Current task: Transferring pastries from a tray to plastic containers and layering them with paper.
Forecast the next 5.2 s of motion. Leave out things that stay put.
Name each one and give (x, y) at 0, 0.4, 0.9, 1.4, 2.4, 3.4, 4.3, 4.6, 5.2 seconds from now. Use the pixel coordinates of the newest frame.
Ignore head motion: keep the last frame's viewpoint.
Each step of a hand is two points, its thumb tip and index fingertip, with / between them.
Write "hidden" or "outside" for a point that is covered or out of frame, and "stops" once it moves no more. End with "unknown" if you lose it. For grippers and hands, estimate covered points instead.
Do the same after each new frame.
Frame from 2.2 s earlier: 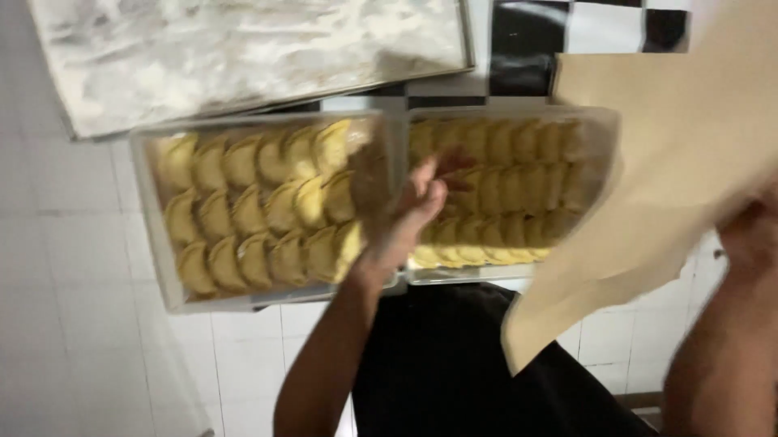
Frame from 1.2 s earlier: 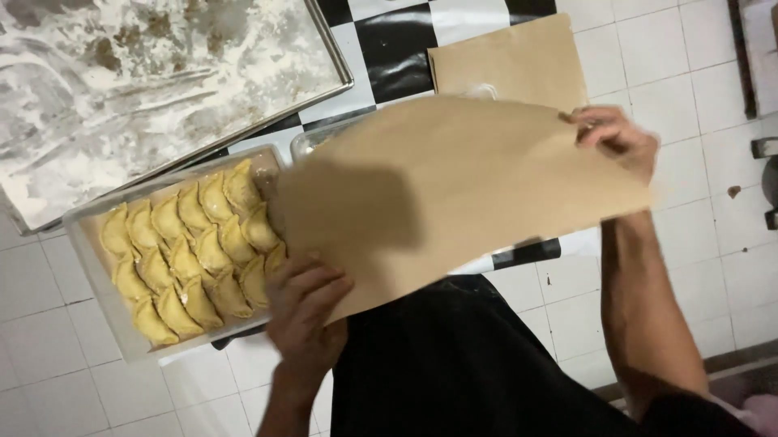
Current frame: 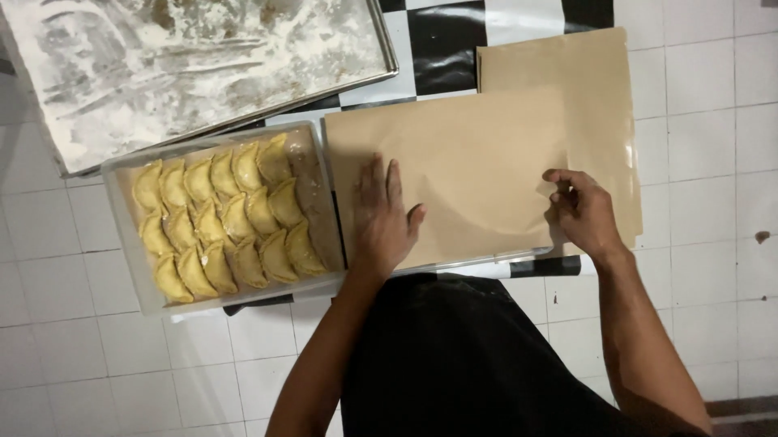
left hand: (424, 208)/(394, 164) (442, 180)/(405, 139) (473, 181)/(441, 133) (460, 172)/(422, 127) (445, 167)/(400, 125) (421, 164)/(375, 129) (376, 149)/(355, 121) (343, 127)/(340, 124) (346, 143)/(336, 130)
right hand: (553, 195)/(547, 179) (567, 197)/(554, 175) (562, 204)/(550, 183) (555, 181)/(580, 150) (553, 171)/(577, 137) (441, 159)/(456, 122) (449, 160)/(466, 127) (453, 159)/(469, 125) (540, 130)/(574, 99)

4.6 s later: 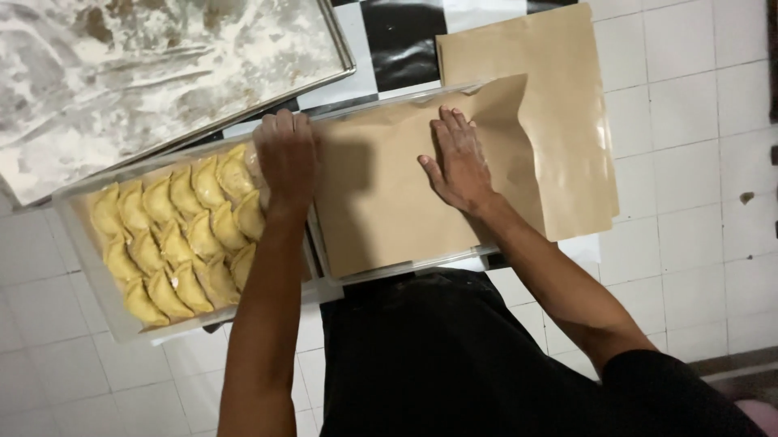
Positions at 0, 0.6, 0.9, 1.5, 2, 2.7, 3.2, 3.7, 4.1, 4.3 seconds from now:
brown paper sheet: (423, 180) (430, 169) (451, 170) (421, 181) (412, 180) (408, 176) (406, 169) (405, 177) stops
left hand: (305, 133)/(301, 131) (310, 149)/(297, 137) (322, 155)/(291, 141) (303, 164)/(290, 150) (301, 160)/(287, 155) (298, 153)/(280, 153) (383, 181)/(355, 142) (395, 188)/(361, 144) (394, 187)/(355, 146) (385, 179)/(345, 141)
right hand: (420, 158)/(433, 121) (506, 121)/(538, 87) (552, 124)/(556, 128) (511, 119)/(519, 108) (506, 121)/(517, 106) (510, 116)/(523, 102) (443, 154)/(452, 125) (434, 170)/(445, 134) (436, 171)/(449, 134) (438, 161)/(455, 125)

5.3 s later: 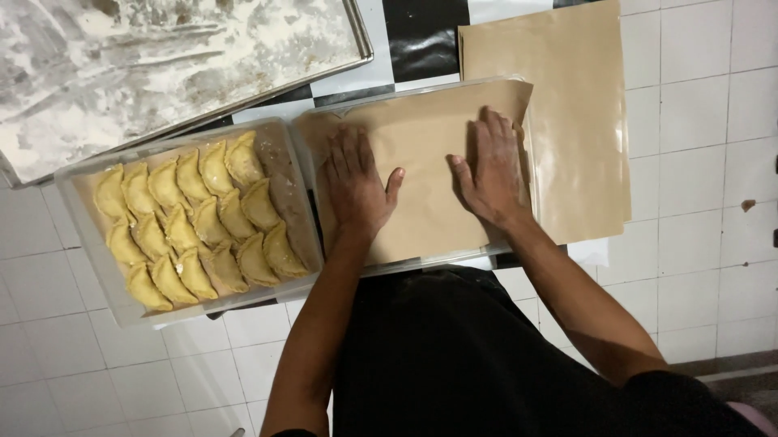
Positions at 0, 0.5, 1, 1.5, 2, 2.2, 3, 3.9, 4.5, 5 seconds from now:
brown paper sheet: (422, 172) (423, 177) (423, 176) (421, 176) (421, 176) (419, 178) (472, 196) (444, 189) (428, 179) (425, 177)
left hand: (403, 170)/(362, 131) (388, 161)/(346, 127) (381, 156)/(336, 124) (375, 148)/(328, 123) (321, 125)/(302, 112) (312, 118)/(296, 114) (299, 124)/(305, 135) (289, 138)/(290, 147) (301, 124)/(296, 124) (295, 121)/(290, 131)
right hand: (451, 156)/(470, 120) (394, 161)/(393, 125) (395, 161)/(397, 123) (419, 155)/(425, 116) (507, 91)/(521, 71) (510, 81)/(513, 72) (672, 123)/(672, 127) (610, 152)/(551, 152) (545, 148)/(543, 162) (552, 143)/(541, 152)

